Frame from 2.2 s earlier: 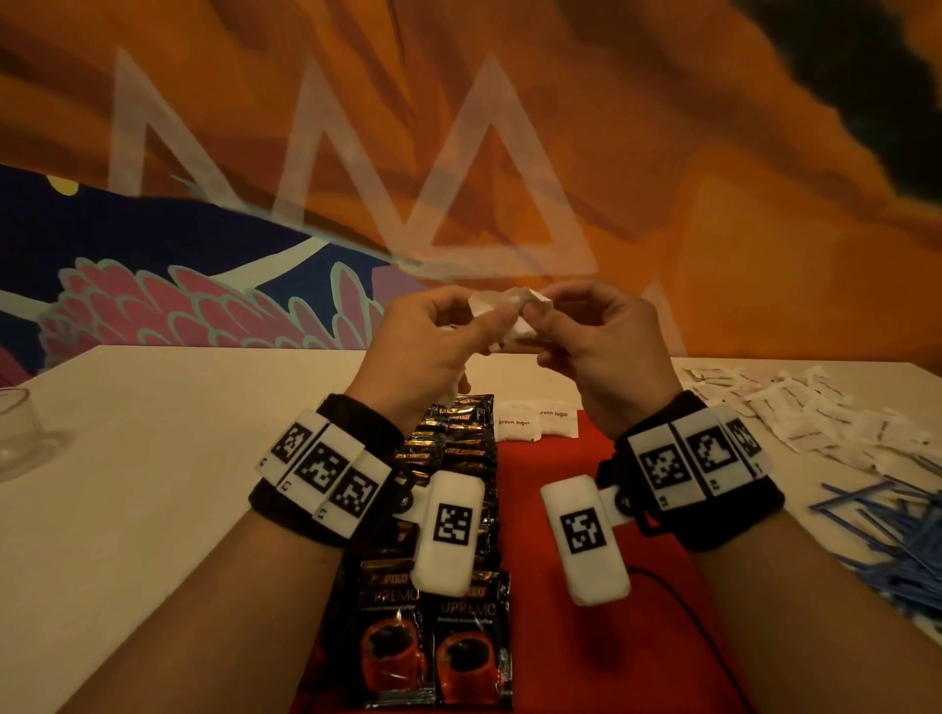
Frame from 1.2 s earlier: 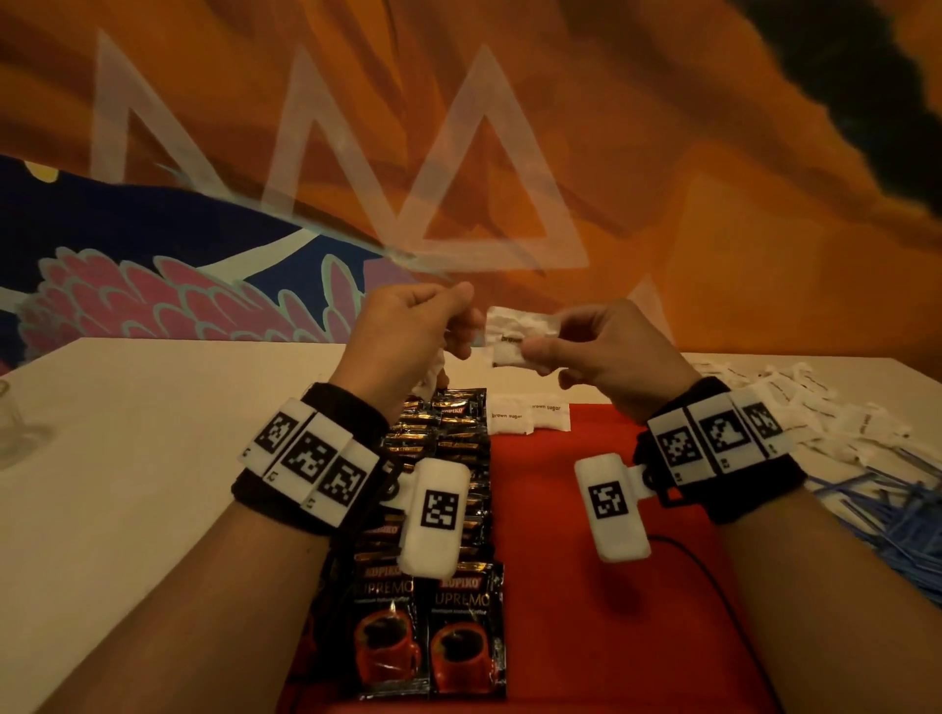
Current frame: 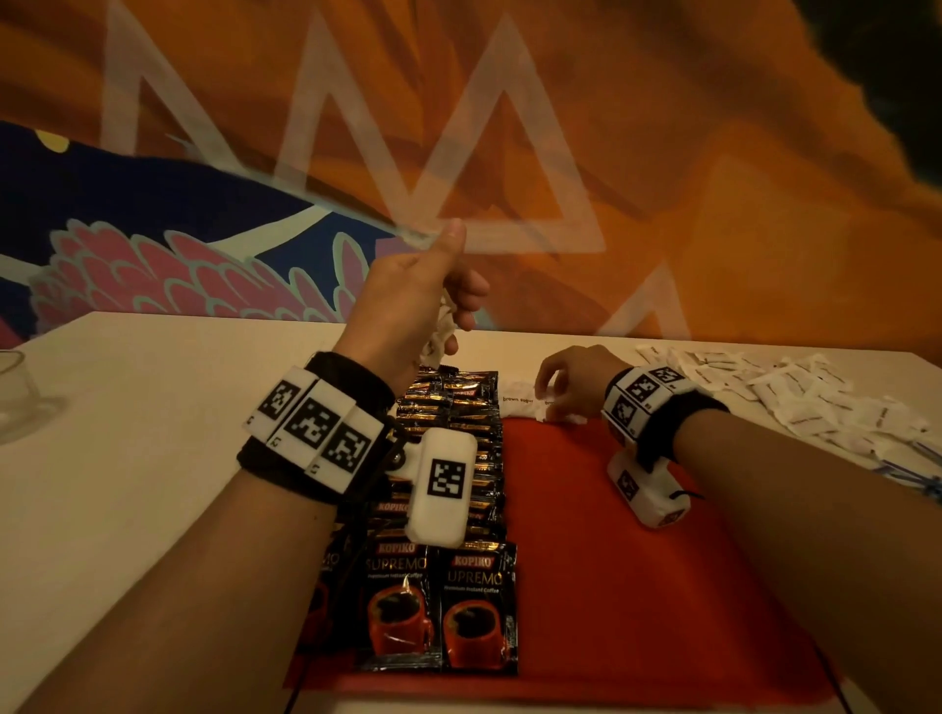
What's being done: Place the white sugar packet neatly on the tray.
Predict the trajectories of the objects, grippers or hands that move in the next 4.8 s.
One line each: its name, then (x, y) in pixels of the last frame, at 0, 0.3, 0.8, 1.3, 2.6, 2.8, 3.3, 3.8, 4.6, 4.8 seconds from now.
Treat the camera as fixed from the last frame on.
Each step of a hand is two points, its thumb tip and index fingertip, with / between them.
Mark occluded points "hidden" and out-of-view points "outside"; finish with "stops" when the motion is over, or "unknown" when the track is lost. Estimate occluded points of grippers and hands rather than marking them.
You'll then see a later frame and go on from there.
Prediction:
white sugar packet: hidden hidden (489, 316) (531, 297) (521, 308) (531, 372) (523, 406) stops
white sugar packet: hidden hidden hidden hidden hidden hidden hidden hidden (496, 308) (513, 294)
bunch of white sugar packets: (439, 330) (450, 329) (473, 357) (455, 375) (437, 349) (415, 325) (389, 313) (404, 326) (473, 341) (446, 360)
left hand: (455, 220)/(483, 289) (425, 209)/(486, 281) (477, 226)/(517, 288) (521, 283)/(522, 294) (467, 248)/(479, 278) (441, 229)/(452, 254) (412, 225)/(420, 247) (412, 228)/(430, 264) (470, 262)/(489, 266) (478, 255)/(493, 281)
right hand: (544, 415)/(537, 395) (482, 351)/(489, 339) (493, 319)/(495, 324) (541, 288)/(554, 289) (530, 322)/(539, 320) (534, 377)/(548, 370) (524, 404)/(548, 396) (516, 345)/(540, 345) (500, 311)/(497, 297) (526, 292)/(523, 276)

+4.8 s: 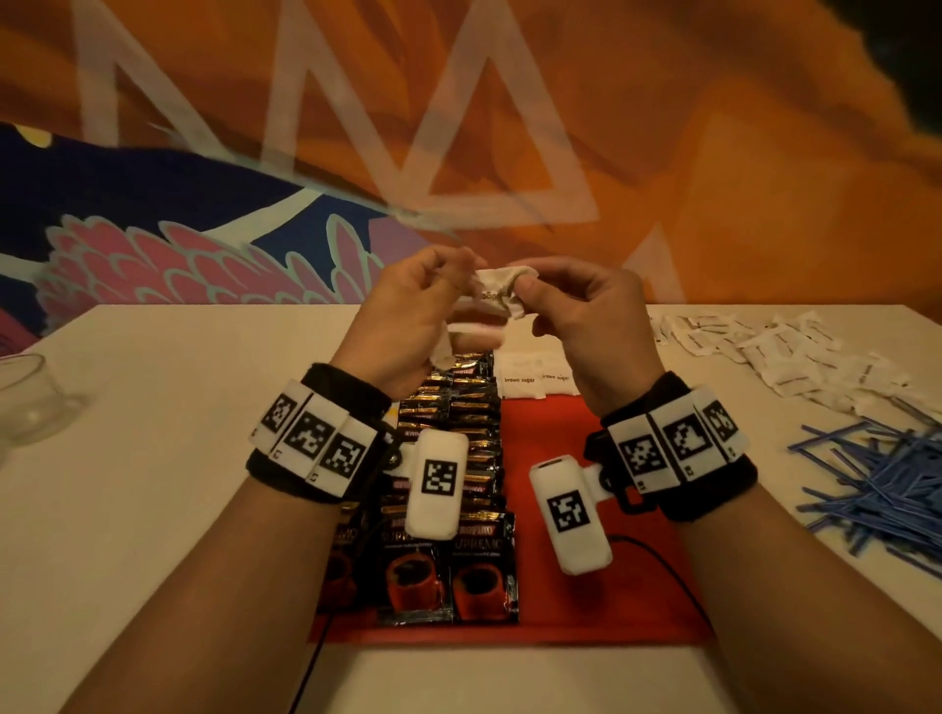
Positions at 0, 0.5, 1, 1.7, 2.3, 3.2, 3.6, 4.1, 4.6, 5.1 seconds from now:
white sugar packet: (502, 289) (495, 288) (508, 293) (504, 287) (543, 352) (561, 387) stops
white sugar packet: hidden hidden hidden hidden hidden hidden (440, 320) (464, 301) (483, 285) (495, 298)
left hand: (467, 249)/(483, 272) (492, 276)/(493, 283) (499, 295)/(498, 291) (469, 275)/(481, 285) (461, 252)/(472, 282) (438, 239)/(452, 271) (423, 323)/(448, 262) (451, 332)/(477, 266) (478, 302)/(482, 267) (492, 306)/(489, 291)
right hand: (516, 281)/(511, 268) (506, 298)/(508, 284) (523, 280)/(526, 273) (514, 301)/(519, 287) (549, 351)/(560, 344) (553, 390)/(544, 373) (500, 336)/(500, 318) (461, 331)/(478, 307) (482, 313)/(496, 289) (509, 289)/(508, 298)

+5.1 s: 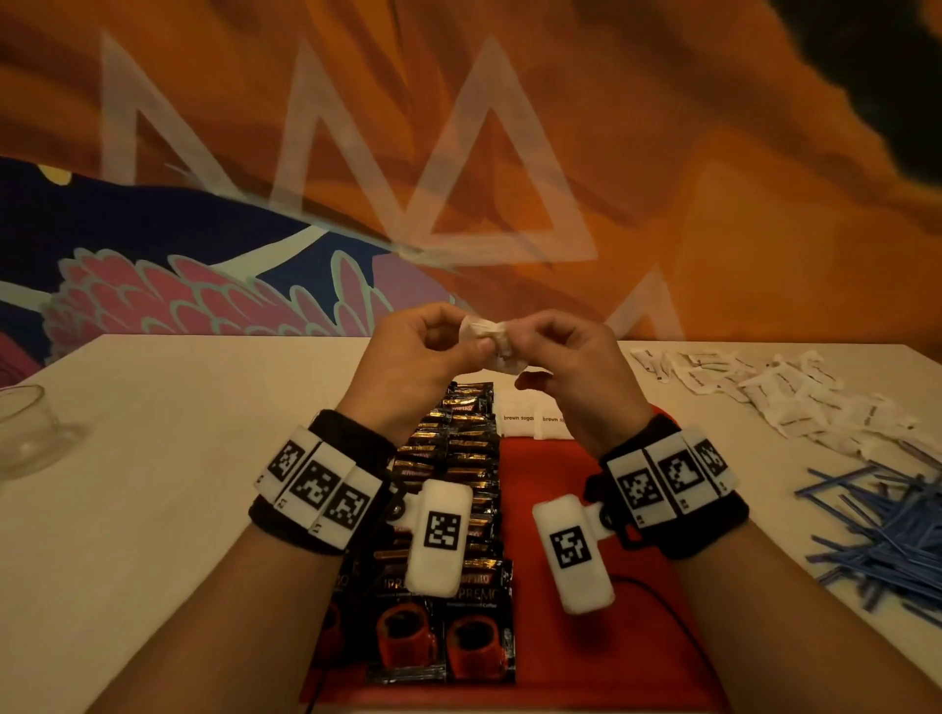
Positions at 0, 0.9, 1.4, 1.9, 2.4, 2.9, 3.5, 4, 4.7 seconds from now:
white sugar packet: (493, 343) (534, 392) (519, 419) (517, 428) stops
bunch of white sugar packets: hidden hidden hidden hidden hidden hidden (586, 302) (410, 300) (431, 339)
left hand: (491, 347)/(488, 333) (446, 299)/(446, 305) (424, 280)/(427, 287) (429, 280)/(432, 289) (416, 275)/(422, 280) (391, 282)/(393, 299) (452, 291)/(458, 293) (402, 278)/(450, 278) (449, 287)/(463, 303)
right hand: (508, 330)/(507, 340) (535, 397)/(546, 386) (525, 431)/(540, 410) (514, 417)/(512, 406) (661, 370)/(679, 345) (678, 369)/(670, 362) (590, 304)/(580, 291) (413, 361)/(389, 331) (457, 322)/(462, 320)

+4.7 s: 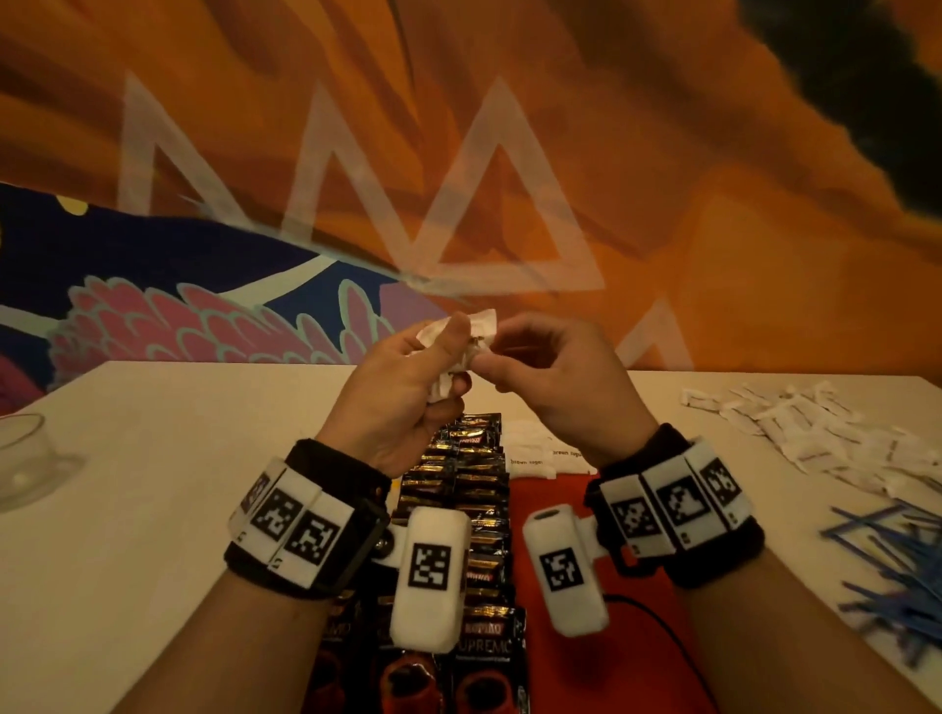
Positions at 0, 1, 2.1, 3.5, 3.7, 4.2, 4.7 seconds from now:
white sugar packet: (471, 330) (507, 347) (576, 461) stops
white sugar packet: hidden hidden hidden hidden (480, 389) (495, 368) (506, 381)
bunch of white sugar packets: (442, 371) (444, 392) (426, 380) (460, 387) (457, 379) (464, 410) hidden
left hand: (460, 319)/(474, 334) (476, 328)/(486, 349) (450, 323)/(460, 326) (473, 356)/(492, 336) (480, 363)/(499, 334) (478, 389)/(505, 339) (483, 375)/(488, 370)
right hand: (468, 354)/(473, 351) (511, 357)/(513, 354) (574, 459)/(597, 452) (469, 381)/(474, 377) (481, 380)/(482, 379) (513, 354)/(513, 362) (516, 359)/(517, 371)

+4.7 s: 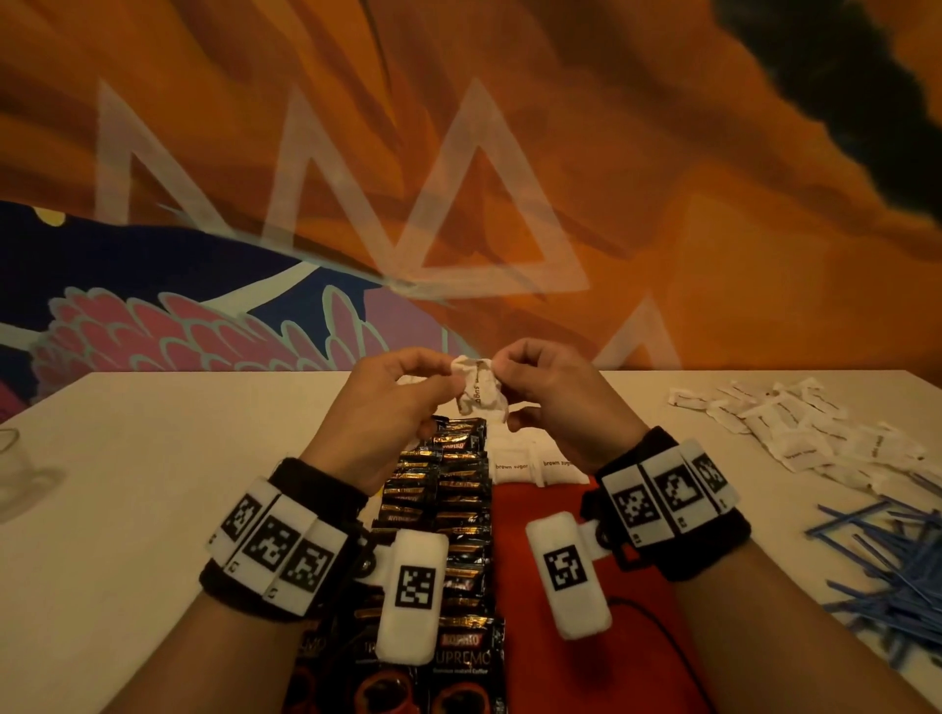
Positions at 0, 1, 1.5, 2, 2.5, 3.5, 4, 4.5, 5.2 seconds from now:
white sugar packet: (480, 387) (471, 352) (473, 380) (516, 461) (510, 478) stops
white sugar packet: hidden hidden hidden hidden hidden hidden (462, 384) (465, 362) (469, 372)
left hand: (460, 381)/(464, 375) (446, 349)/(449, 356) (433, 335)/(446, 363) (408, 314)/(422, 334) (404, 312)/(416, 331) (368, 293)/(428, 349) (453, 341)/(461, 374) (415, 329)/(434, 360) (456, 352)/(451, 351)
right hand: (493, 364)/(492, 377) (492, 351)/(498, 343) (481, 387)/(488, 379) (531, 462)/(544, 459) (517, 472)/(534, 443) (432, 381)/(435, 371) (465, 379)/(472, 382) (477, 384)/(492, 365) (503, 331)/(499, 349)

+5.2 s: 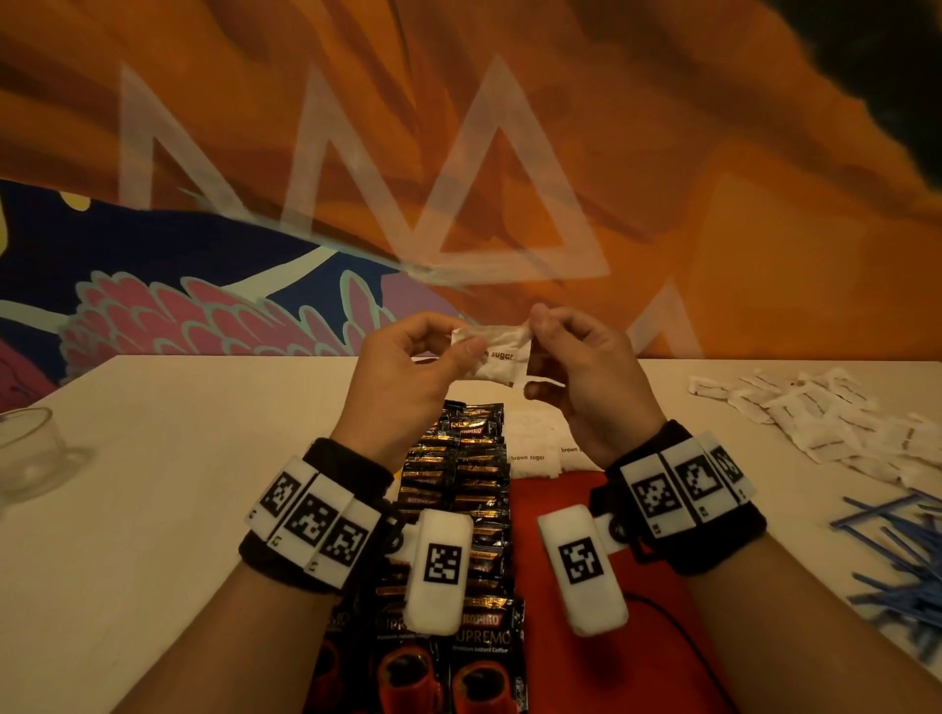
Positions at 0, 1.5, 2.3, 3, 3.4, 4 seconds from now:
white sugar packet: (492, 355) (577, 460) stops
white sugar packet: hidden hidden (431, 399) (502, 352) (502, 380) (493, 352)
left hand: (478, 335)/(473, 334) (440, 307)/(451, 333) (389, 279)/(461, 324) (474, 340)/(479, 342) (493, 349)/(492, 346) (483, 346)/(483, 337)
right hand: (526, 315)/(521, 333) (575, 445)/(590, 423) (461, 369)/(472, 371) (500, 360)/(511, 340) (497, 367)/(502, 355) (493, 371)/(502, 345)

